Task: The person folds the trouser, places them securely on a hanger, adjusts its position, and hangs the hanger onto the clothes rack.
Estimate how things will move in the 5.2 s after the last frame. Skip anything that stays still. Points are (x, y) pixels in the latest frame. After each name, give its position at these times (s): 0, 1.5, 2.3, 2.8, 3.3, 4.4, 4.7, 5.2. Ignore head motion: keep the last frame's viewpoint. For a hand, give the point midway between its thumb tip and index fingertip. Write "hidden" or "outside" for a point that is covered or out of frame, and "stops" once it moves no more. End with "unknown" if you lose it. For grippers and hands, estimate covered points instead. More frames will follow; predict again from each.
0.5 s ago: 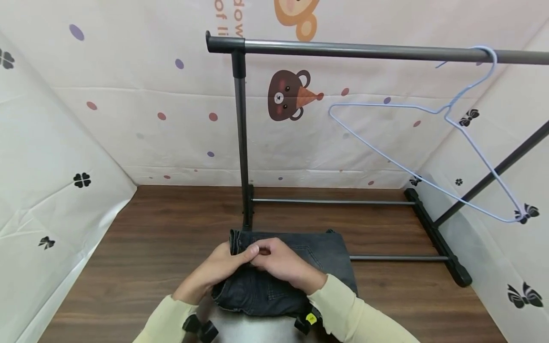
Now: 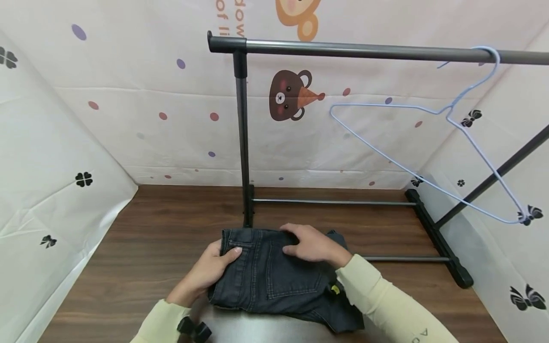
left hand: (243, 247) (241, 253) (241, 247) (240, 252) (244, 245) (235, 239) (237, 275) (240, 291)
right hand: (282, 239) (337, 237) (333, 235) (330, 235) (330, 237) (339, 239) (349, 258) (353, 329)

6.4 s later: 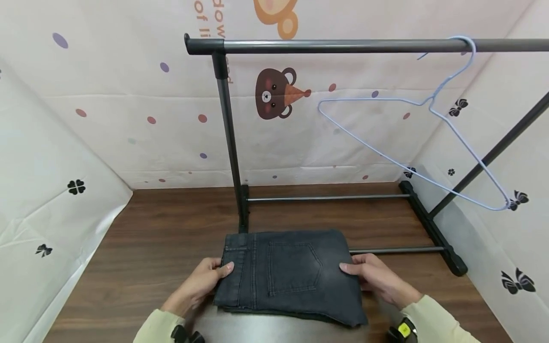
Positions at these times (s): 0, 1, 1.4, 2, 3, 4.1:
dark gray folded jeans: (290, 274) (334, 255) (338, 254) (335, 258) stops
left hand: (237, 270) (275, 248) (281, 251) (268, 248) (227, 180) (245, 158)
right hand: (344, 275) (382, 250) (383, 251) (384, 248) (384, 248) (403, 232)

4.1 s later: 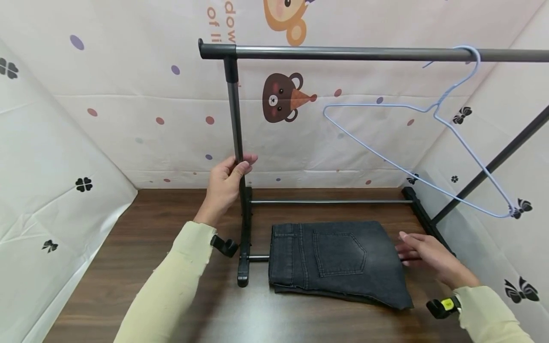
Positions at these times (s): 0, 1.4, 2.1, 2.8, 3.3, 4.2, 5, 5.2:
light blue wire hanger: (427, 141) (427, 141) (432, 149) (426, 149) (422, 150) stops

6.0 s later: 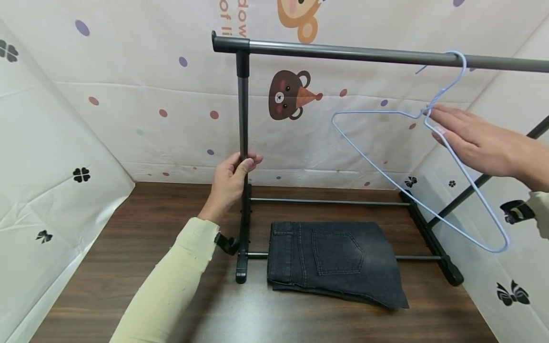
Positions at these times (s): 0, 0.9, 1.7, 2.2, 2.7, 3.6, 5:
light blue wire hanger: (423, 154) (423, 151) (418, 153) (415, 152) (418, 153) (421, 149) (440, 150)
right hand: (439, 117) (430, 110) (416, 102) (409, 112) (412, 109) (425, 98) (443, 91)

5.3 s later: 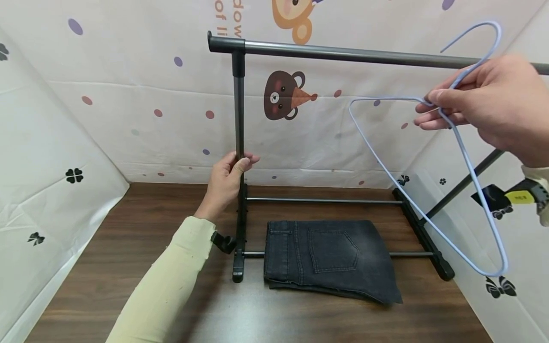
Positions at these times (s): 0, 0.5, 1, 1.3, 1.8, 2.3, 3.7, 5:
light blue wire hanger: (433, 152) (431, 166) (426, 175) (422, 178) (418, 184) (414, 188) (396, 202) (379, 218)
right hand: (435, 97) (431, 108) (425, 119) (421, 124) (416, 131) (411, 136) (391, 157) (378, 180)

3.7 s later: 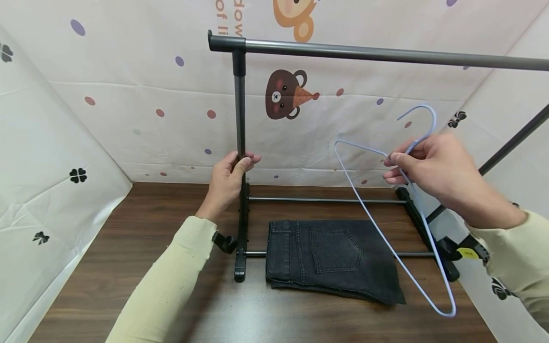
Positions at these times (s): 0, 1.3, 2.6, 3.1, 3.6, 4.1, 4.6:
light blue wire hanger: (399, 202) (382, 218) (363, 241) (363, 247) (363, 250) (362, 253) (361, 255)
left hand: (253, 156) (253, 156) (253, 156) (252, 155) (230, 179) (268, 237) (281, 250)
right hand: (394, 156) (381, 179) (376, 210) (381, 221) (383, 227) (382, 235) (379, 241)

